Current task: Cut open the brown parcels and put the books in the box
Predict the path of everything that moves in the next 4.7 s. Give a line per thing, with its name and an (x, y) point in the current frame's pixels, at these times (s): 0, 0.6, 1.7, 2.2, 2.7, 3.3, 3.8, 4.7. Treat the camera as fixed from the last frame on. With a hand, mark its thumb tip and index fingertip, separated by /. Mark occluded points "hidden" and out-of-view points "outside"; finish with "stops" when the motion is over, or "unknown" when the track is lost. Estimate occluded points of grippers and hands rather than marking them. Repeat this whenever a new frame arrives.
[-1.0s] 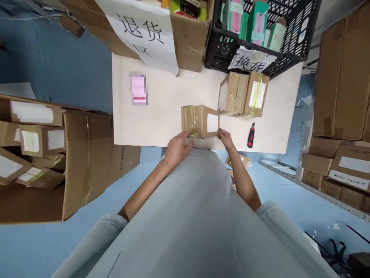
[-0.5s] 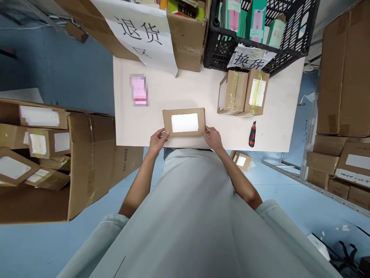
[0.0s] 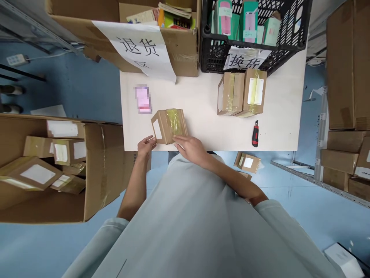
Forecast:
brown taped parcel with white labels: (169, 126) (186, 124) (187, 139) (191, 132) (188, 131) (188, 131) (188, 133) (195, 133)
brown parcel with yellow tape: (231, 93) (231, 93) (231, 93) (231, 93) (223, 92) (213, 87) stops
brown parcel with yellow tape and white top label: (254, 92) (254, 92) (254, 92) (254, 92) (246, 88) (236, 83) stops
red and black utility knife: (256, 134) (256, 134) (256, 134) (256, 134) (256, 134) (254, 133) (243, 137) (197, 137)
left hand: (158, 138)/(154, 136) (174, 134)/(171, 132) (178, 140)/(175, 135) (197, 113)/(187, 101) (215, 109)/(215, 101) (183, 112)/(180, 106) (173, 137)/(171, 132) (183, 138)/(184, 132)
right hand: (175, 144)/(170, 141) (206, 132)/(205, 132) (204, 141)/(201, 133) (253, 104)/(254, 105) unknown

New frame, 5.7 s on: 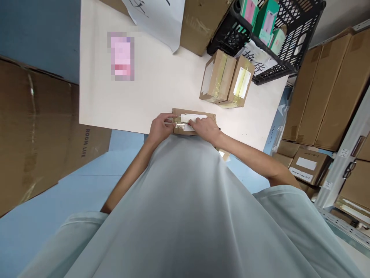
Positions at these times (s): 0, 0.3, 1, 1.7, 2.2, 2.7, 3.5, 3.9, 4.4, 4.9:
brown taped parcel with white labels: (194, 122) (195, 123) (187, 118) (186, 117) (183, 117) (183, 118) (186, 119) (203, 120) (195, 117) (192, 114)
red and black utility knife: (193, 124) (219, 127) (212, 127) (209, 129) (205, 127) (203, 132) (209, 134) (217, 133) (210, 128) (208, 128)
left hand: (174, 124)/(177, 117) (174, 124)/(177, 117) (164, 119)/(165, 113) (201, 121)/(201, 115) (201, 121)/(202, 116) (202, 124)/(204, 116) (199, 135)/(206, 113) (192, 131)/(207, 104) (184, 134)/(186, 105) (196, 129)/(203, 103)
right hand: (196, 125)/(192, 123) (219, 129)/(214, 127) (212, 126)/(208, 123) (211, 131)/(210, 125) (209, 129)/(209, 124) (207, 137)/(204, 134) (212, 137)/(210, 134) (220, 133)/(217, 130) (212, 129)/(208, 128) (211, 129)/(207, 126)

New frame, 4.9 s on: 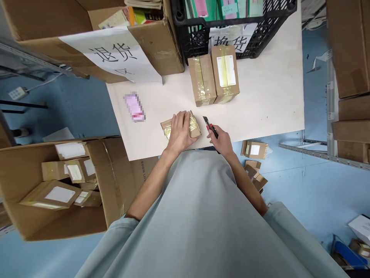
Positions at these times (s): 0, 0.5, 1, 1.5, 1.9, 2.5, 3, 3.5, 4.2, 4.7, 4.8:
brown taped parcel with white labels: (181, 127) (194, 128) (191, 130) (188, 133) (187, 132) (187, 133) (187, 133) (186, 131) (187, 129) stops
red and black utility knife: (212, 129) (217, 127) (197, 138) (185, 145) (179, 146) (175, 146) (177, 151) (198, 148) (178, 132) (206, 124) (213, 121)
left hand: (198, 136)/(192, 110) (201, 143)/(187, 112) (187, 147)/(168, 122) (175, 140)/(174, 128) (175, 131)/(174, 131) (175, 131)/(176, 130) (174, 131)/(176, 132) (169, 125)/(170, 126) (168, 123)/(166, 123) stops
right hand: (209, 130)/(207, 129) (213, 129)/(212, 125) (197, 141)/(196, 137) (183, 149)/(185, 141) (176, 148)/(181, 141) (174, 150)/(179, 146) (175, 158)/(181, 153) (194, 152)/(199, 145) (182, 132)/(179, 132) (194, 131)/(197, 130) (203, 127)/(205, 125)

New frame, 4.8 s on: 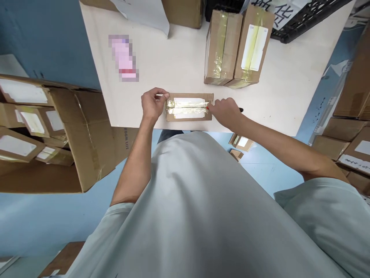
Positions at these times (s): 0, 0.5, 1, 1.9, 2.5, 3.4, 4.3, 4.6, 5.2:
brown taped parcel with white labels: (189, 107) (193, 106) (193, 107) (199, 105) (171, 110) (171, 111) (173, 111) (179, 112) (172, 112)
red and black utility knife: (220, 108) (230, 104) (232, 107) (212, 117) (195, 117) (195, 119) (211, 121) (222, 112) (222, 118)
left hand: (169, 93)/(166, 95) (198, 109)/(191, 88) (210, 120)/(211, 92) (195, 126)/(186, 87) (191, 123)/(194, 101) (192, 126)/(193, 102) (189, 126)/(187, 102) (181, 123)/(173, 98) (157, 116)/(148, 104)
right hand: (207, 111)/(209, 110) (221, 110)/(217, 104) (229, 110)/(221, 106) (208, 119)/(207, 110) (193, 119)/(196, 113) (195, 122)/(197, 117) (210, 123)/(212, 118) (221, 119)/(224, 110) (187, 112)/(184, 103)

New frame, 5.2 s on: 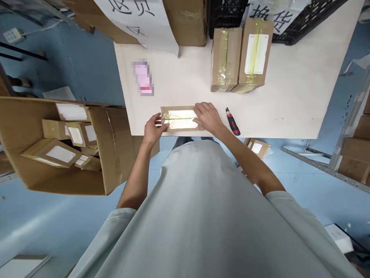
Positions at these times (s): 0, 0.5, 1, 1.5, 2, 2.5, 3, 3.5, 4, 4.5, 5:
brown taped parcel with white labels: (182, 119) (172, 119) (162, 117) (165, 110) (170, 110) (173, 108) (175, 108) (178, 108) (176, 110) (176, 111) (177, 104)
left hand: (169, 124)/(161, 113) (170, 124)/(164, 115) (173, 127)/(172, 115) (171, 119)/(178, 122) (178, 129)/(175, 128) (167, 112)/(169, 109) (158, 110)/(161, 103) (164, 113)/(168, 104) (176, 124)/(165, 97) stops
right hand: (195, 118)/(192, 109) (195, 114)/(191, 107) (200, 100)/(198, 94) (193, 130)/(195, 120) (193, 132)/(197, 128) (200, 114)/(201, 111) (197, 118)/(198, 117) (214, 115)/(212, 112) (200, 128)/(204, 99) (203, 121)/(208, 101) (202, 127)/(201, 98)

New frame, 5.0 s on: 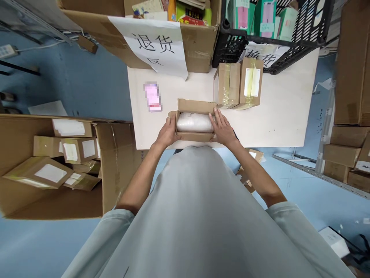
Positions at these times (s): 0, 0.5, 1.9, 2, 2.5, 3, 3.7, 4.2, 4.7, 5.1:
brown taped parcel with white labels: (195, 121) (198, 119) (221, 147) stops
thin white paperback book: (195, 123) (198, 122) (198, 109) (202, 110) (222, 110) (219, 110) (227, 93) (219, 108) (213, 112) (208, 111)
left hand: (183, 138)/(176, 114) (189, 132)/(191, 116) (198, 124)/(191, 111) (202, 128)/(195, 112) (204, 119)/(202, 106) (209, 116)/(201, 112) (231, 117)/(221, 109) (212, 112)/(204, 119) (204, 112)/(198, 114) (195, 112)/(193, 112)
right hand: (208, 139)/(208, 114) (203, 137)/(209, 113) (218, 125)/(222, 101) (219, 124)/(219, 103) (232, 115)/(228, 114) (233, 116)/(231, 110) (226, 122)/(222, 117) (222, 125)/(219, 113) (242, 110)/(239, 106) (263, 103)/(258, 98)

